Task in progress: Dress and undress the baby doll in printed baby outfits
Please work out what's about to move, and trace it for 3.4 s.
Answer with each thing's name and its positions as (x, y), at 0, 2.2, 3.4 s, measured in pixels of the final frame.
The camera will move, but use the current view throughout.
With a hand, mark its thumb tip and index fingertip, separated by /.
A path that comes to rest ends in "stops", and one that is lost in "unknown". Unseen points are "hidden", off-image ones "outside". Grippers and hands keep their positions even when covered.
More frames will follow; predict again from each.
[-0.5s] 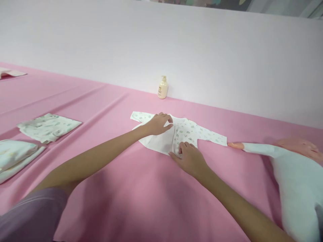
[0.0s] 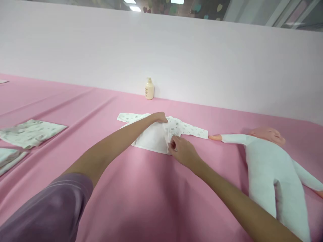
left hand: (167, 123)/(164, 122) outside outside
right hand: (171, 144)/(174, 148) outside outside

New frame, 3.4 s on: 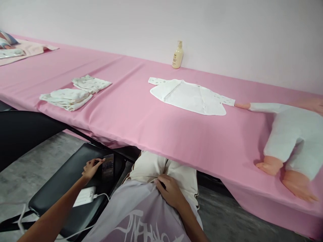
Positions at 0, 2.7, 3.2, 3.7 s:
right hand: (155, 179)/(161, 188) (159, 174)/(166, 183) stops

